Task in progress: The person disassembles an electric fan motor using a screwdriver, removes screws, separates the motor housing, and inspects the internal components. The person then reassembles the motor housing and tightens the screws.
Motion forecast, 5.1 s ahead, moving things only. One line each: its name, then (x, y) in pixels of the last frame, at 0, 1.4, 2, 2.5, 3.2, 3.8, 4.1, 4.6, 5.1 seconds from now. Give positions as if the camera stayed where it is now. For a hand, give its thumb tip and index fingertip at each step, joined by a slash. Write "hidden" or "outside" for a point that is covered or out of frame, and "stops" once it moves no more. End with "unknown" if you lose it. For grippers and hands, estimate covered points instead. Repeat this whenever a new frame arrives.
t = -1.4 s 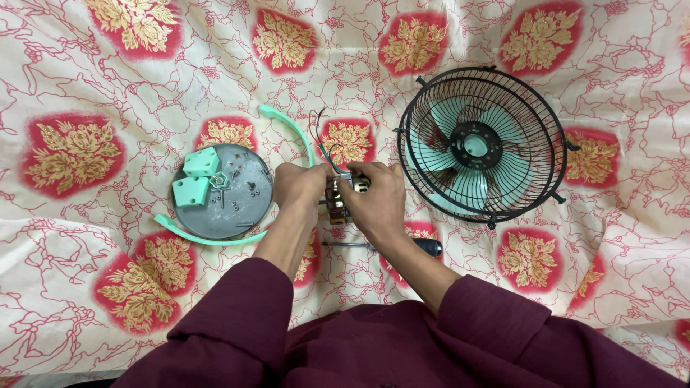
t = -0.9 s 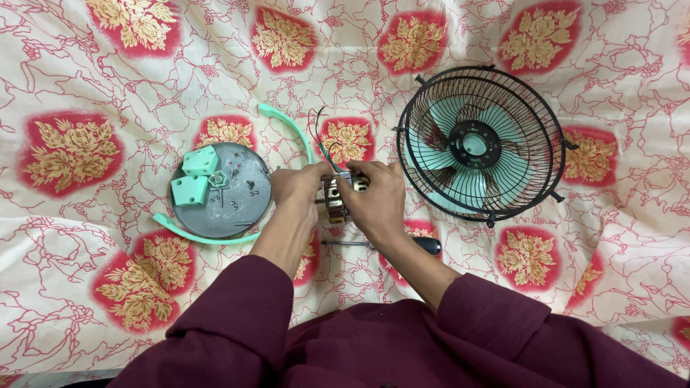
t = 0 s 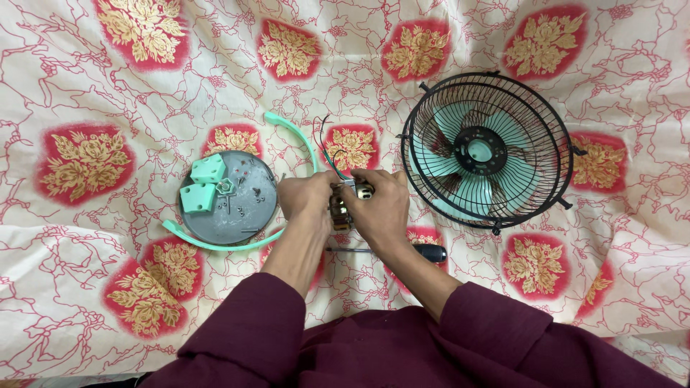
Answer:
left hand: (335, 174)/(328, 186) (326, 173)/(324, 184) (329, 173)/(325, 182) (329, 174)/(327, 179) (329, 181)/(324, 173) (328, 173)/(328, 181) stops

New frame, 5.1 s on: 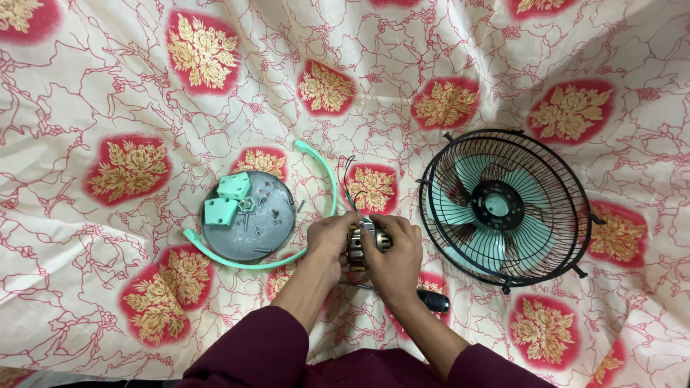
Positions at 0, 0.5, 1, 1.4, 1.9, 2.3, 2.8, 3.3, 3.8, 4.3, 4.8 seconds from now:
long steel bolt: (260, 251) (260, 251) (260, 251) (260, 251) (259, 254) (259, 256) (285, 232) (383, 266) (398, 276) (388, 267) (386, 262)
left hand: (357, 218)/(355, 221) (360, 221)/(358, 223) (358, 226)/(355, 228) (344, 227)/(343, 231) (266, 244)/(265, 231) (249, 258)/(264, 250) (293, 233)/(295, 225) (378, 268)/(380, 258) (356, 271)/(353, 257) (367, 273)/(366, 257) (348, 275)/(348, 263)
right hand: (366, 233)/(373, 219) (366, 235)/(373, 221) (366, 238)/(378, 219) (379, 242)/(389, 223) (376, 286)/(399, 222) (368, 283)/(396, 227) (373, 284)/(400, 222) (391, 271)/(390, 266) (404, 270)/(402, 268) (392, 268)/(394, 267) (386, 266)/(388, 259)

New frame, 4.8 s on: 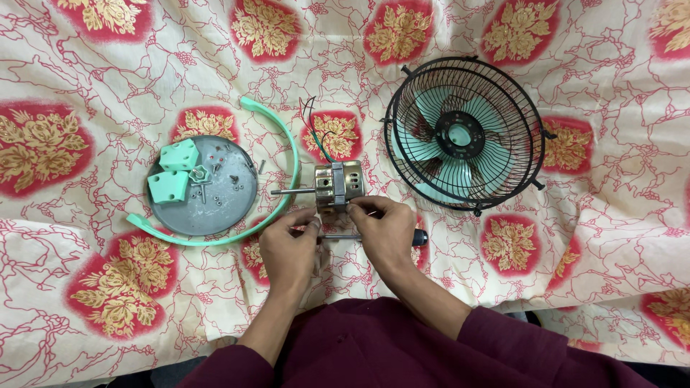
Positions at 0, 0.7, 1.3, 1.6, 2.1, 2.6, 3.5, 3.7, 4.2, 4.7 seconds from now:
small metal nut: (217, 199) (219, 203) (253, 207) (310, 210) (324, 204) (326, 204) (326, 205) (327, 207) (327, 205) (326, 210)
left hand: (315, 223)/(312, 212) (225, 204)/(217, 196) (253, 199)/(259, 198) (305, 212)/(307, 204) (322, 204)/(315, 199) (323, 204)/(316, 201) (323, 205)/(316, 200) (324, 209)/(315, 202) stops

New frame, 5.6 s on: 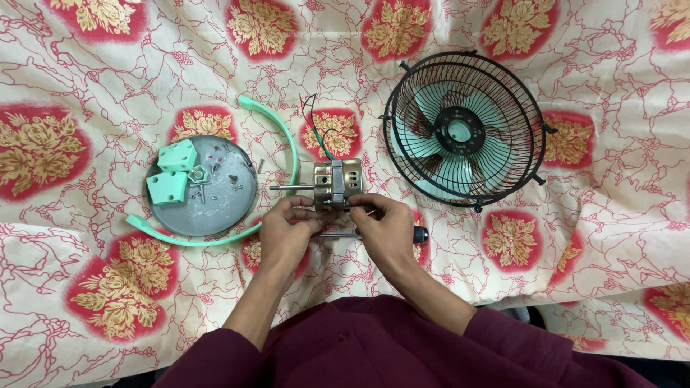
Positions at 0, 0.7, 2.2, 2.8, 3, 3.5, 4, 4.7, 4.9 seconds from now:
long steel bolt: (349, 207) (365, 206) hidden hidden hidden hidden hidden hidden hidden
long steel bolt: (203, 193) (200, 191) (219, 213) stops
left hand: (315, 224)/(312, 202) (206, 198)/(192, 193) (306, 223)/(319, 157) (328, 213)/(332, 154) (326, 213)/(321, 144) (316, 211)/(332, 157) stops
right hand: (356, 210)/(351, 201) (372, 211)/(366, 205) (344, 222)/(352, 149) (349, 216)/(350, 152) (347, 217)/(352, 154) (349, 216)/(357, 161) stops

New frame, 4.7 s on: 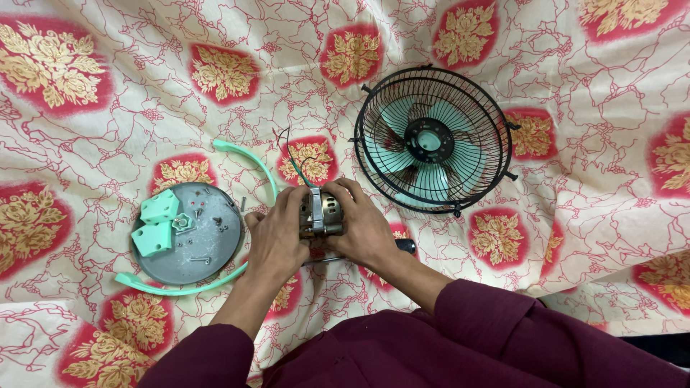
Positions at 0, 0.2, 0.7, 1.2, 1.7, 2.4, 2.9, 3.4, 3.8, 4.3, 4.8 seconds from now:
left hand: (297, 244)/(303, 188) (298, 242)/(302, 185) (299, 239)/(302, 182) (299, 245)/(301, 191) (300, 240)/(297, 187) (310, 246)/(289, 183) (289, 249)/(283, 187) (294, 235)/(292, 185) (290, 233)/(303, 200) (293, 233)/(302, 193) (303, 245)/(296, 190)
right hand: (328, 243)/(326, 186) (328, 243)/(328, 186) (325, 244)/(327, 187) (328, 243)/(326, 188) (326, 241)/(322, 188) (322, 244)/(329, 182) (326, 237)/(313, 192) stops

